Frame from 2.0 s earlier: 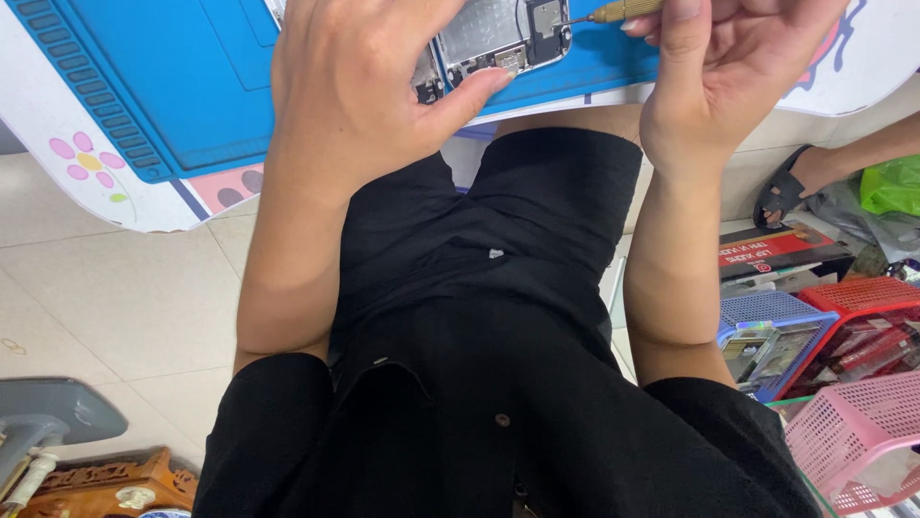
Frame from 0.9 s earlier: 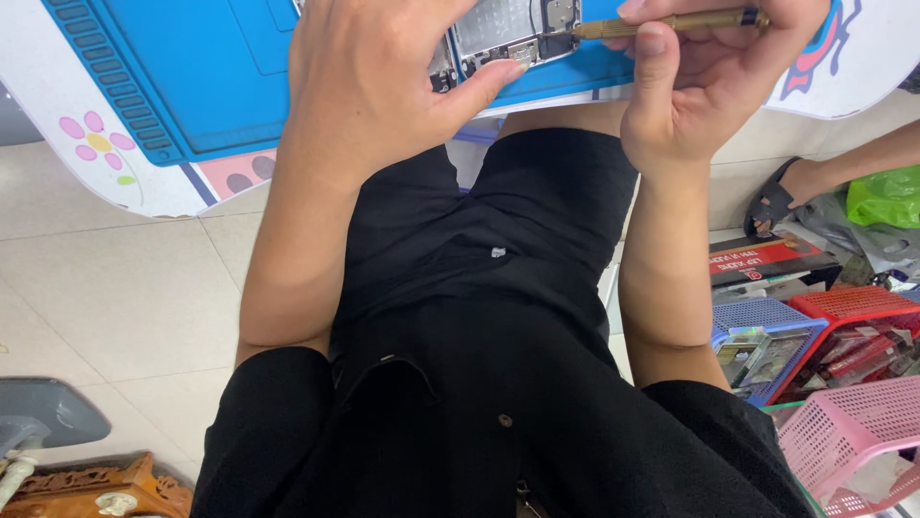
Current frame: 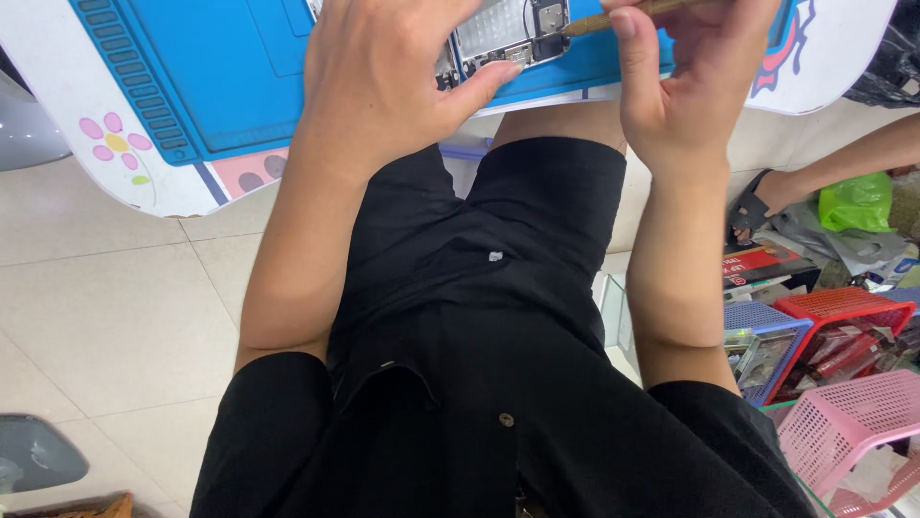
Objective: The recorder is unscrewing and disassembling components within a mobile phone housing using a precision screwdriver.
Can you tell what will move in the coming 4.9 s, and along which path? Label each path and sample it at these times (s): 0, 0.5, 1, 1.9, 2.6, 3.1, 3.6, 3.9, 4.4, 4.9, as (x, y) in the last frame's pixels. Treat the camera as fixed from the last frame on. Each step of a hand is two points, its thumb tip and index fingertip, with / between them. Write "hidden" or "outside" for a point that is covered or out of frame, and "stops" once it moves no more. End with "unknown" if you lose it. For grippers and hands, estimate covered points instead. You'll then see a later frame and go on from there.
gold precision screwdriver with black collar: (654, 7) (558, 28) (517, 40) (529, 25) (579, 15) (546, 37) (587, 34) (633, 35) (650, 62) (684, 36)
silver phone housing with speaker and cable: (506, 23) (487, 25) (481, 34) (481, 31) (485, 31) (488, 29) (491, 28) (488, 30) (491, 21) (501, 22)
left hand: (492, 79)/(483, 4) (493, 75)/outside (483, 76)/outside (485, 76)/(472, 2) (481, 70)/(460, 13) unknown
right hand: (641, 9)/outside (545, 49)/(571, 31) (535, 43)/(513, 13) (543, 62)/(553, 10) (584, 32)/(611, 3) (591, 49)/(570, 37) (614, 69)/(614, 47) (636, 59)/(654, 31) (664, 63)/(685, 34) (706, 32)/(698, 10)

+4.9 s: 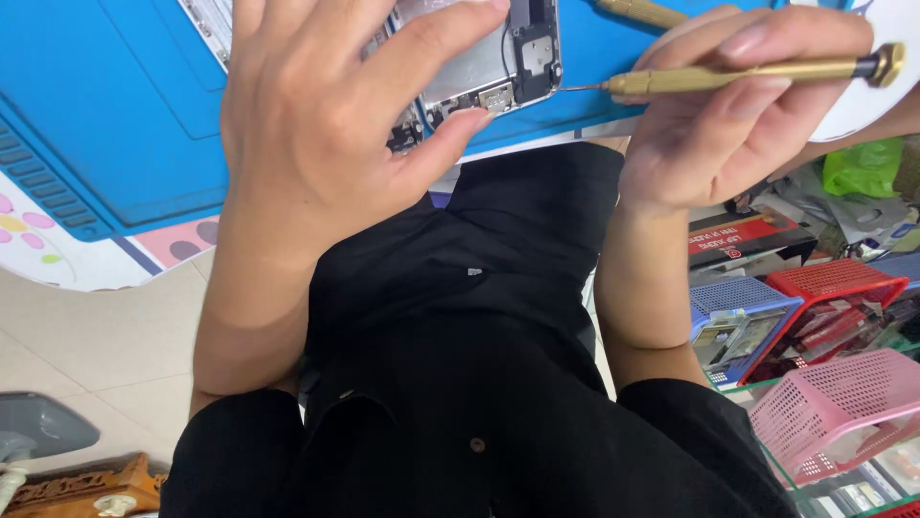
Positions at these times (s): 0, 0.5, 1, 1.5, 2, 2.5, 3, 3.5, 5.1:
gold precision screwdriver with black collar: (736, 76) (704, 88) (699, 76) (694, 74) (691, 72) (753, 81) (655, 71) (663, 68) hidden
silver phone housing with speaker and cable: (482, 50) (482, 51) (487, 50) (486, 51) (486, 48) (480, 57) (479, 74) (467, 81) (484, 72)
left hand: (434, 124)/(468, 28) (439, 128)/(462, 32) (442, 118)/(463, 36) (445, 122)/(462, 39) (441, 122)/(461, 41) (443, 125)/(470, 36) (457, 130)/(448, 57) (453, 132)/(442, 57) (467, 127)/(461, 43)
right hand: (770, 80)/(761, 38) (699, 99)/(711, 64) (689, 88)/(705, 48) (680, 88)/(693, 48) (678, 93)/(684, 46) (726, 111)/(737, 51) (619, 40)/(636, 10) (561, 38)/(637, 30) unknown

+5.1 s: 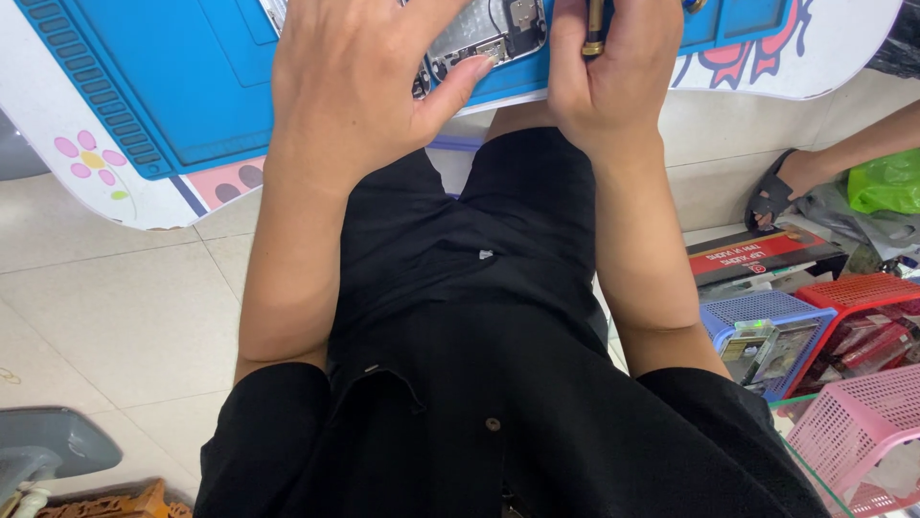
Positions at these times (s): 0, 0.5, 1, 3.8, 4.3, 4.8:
gold precision screwdriver with black collar: hidden hidden (692, 34) (528, 62) (536, 38) (550, 53)
silver phone housing with speaker and cable: (480, 22) (481, 18) hidden hidden hidden (506, 12)

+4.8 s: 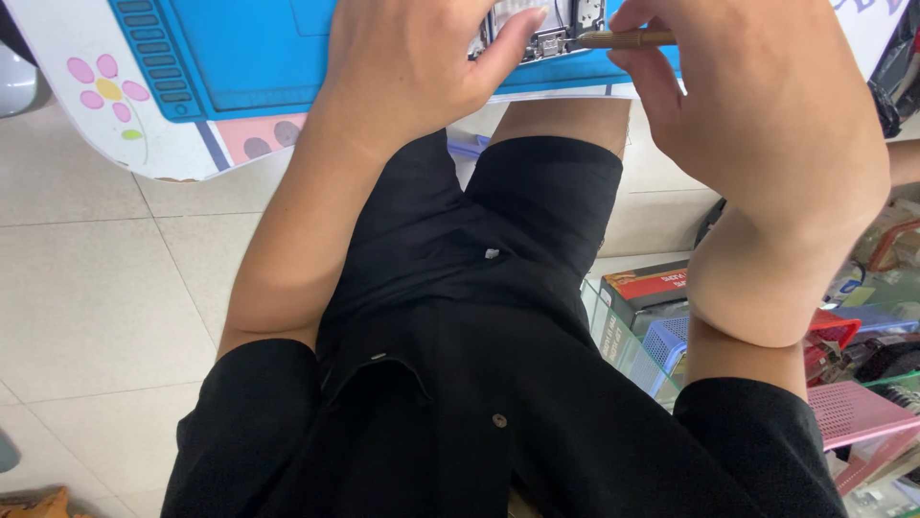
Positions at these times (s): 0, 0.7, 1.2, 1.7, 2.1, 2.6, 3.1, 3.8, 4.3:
gold precision screwdriver with black collar: (640, 39) outside outside outside outside outside outside outside outside
silver phone housing with speaker and cable: (549, 14) outside outside outside stops
left hand: (511, 29)/(499, 6) (521, 21)/outside (618, 36)/outside (692, 72)/outside (689, 110)/(735, 64) (651, 90)/(716, 6) (644, 92)/outside (651, 128)/(678, 65) (643, 122)/(679, 57)
right hand: (647, 63)/(652, 44) outside outside outside outside outside outside outside outside

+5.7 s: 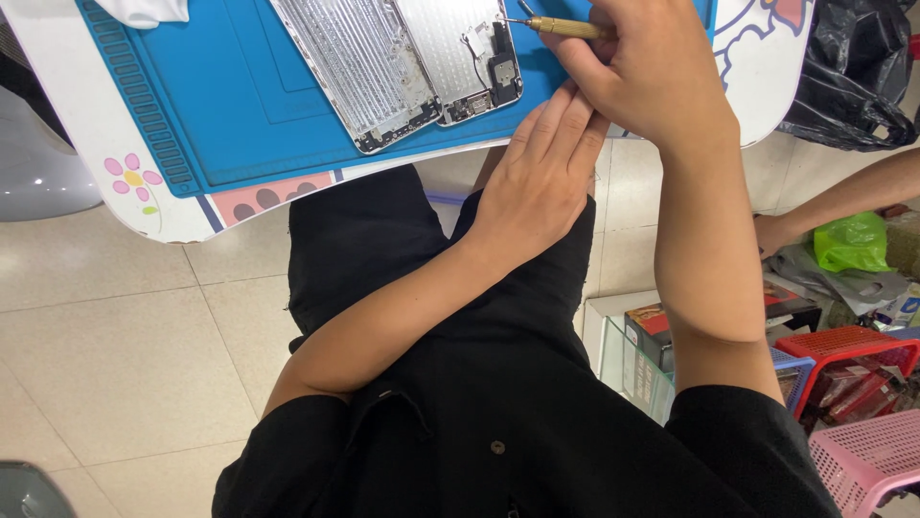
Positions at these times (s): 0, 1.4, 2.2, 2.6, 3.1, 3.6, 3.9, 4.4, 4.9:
gold precision screwdriver with black collar: (578, 27) (745, 54) (626, 73) (586, 64) (572, 71) (570, 64) stops
silver phone housing with speaker and cable: (459, 35) (459, 35) (459, 35) (479, 30) (483, 38) (482, 28) (476, 20) outside outside
left hand: (586, 157)/(601, 97) (591, 221)/(625, 173) (438, 130)/(441, 68) (413, 142)/(402, 86) (461, 131)/(460, 70) (460, 130)/(456, 77) (464, 126)/(458, 69) stops
right hand: (566, 42)/(589, 34) (697, 25)/(725, 58) (623, 65)/(620, 65) (593, 58)/(570, 63) (564, 72)/(553, 72) (563, 64)/(548, 68) (566, 63)/(553, 70) (559, 52)/(551, 61) (564, 62)/(552, 67)

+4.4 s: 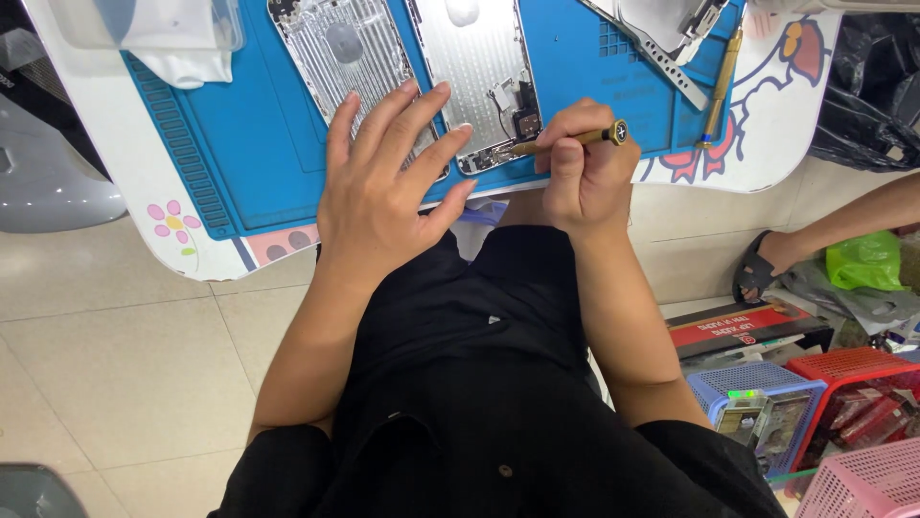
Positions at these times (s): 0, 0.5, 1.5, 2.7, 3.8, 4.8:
gold precision screwdriver with black collar: (572, 141) (572, 143) (542, 167) (473, 166) (514, 172) (638, 133)
silver phone housing with speaker and cable: (477, 69) (478, 71) (476, 95) (469, 111) (473, 113) (495, 111)
right hand: (559, 135)/(552, 135) (563, 145)/(553, 140) (506, 174)/(521, 161) (473, 187)/(465, 136) (539, 173)/(488, 145) (633, 131)/(733, 55)

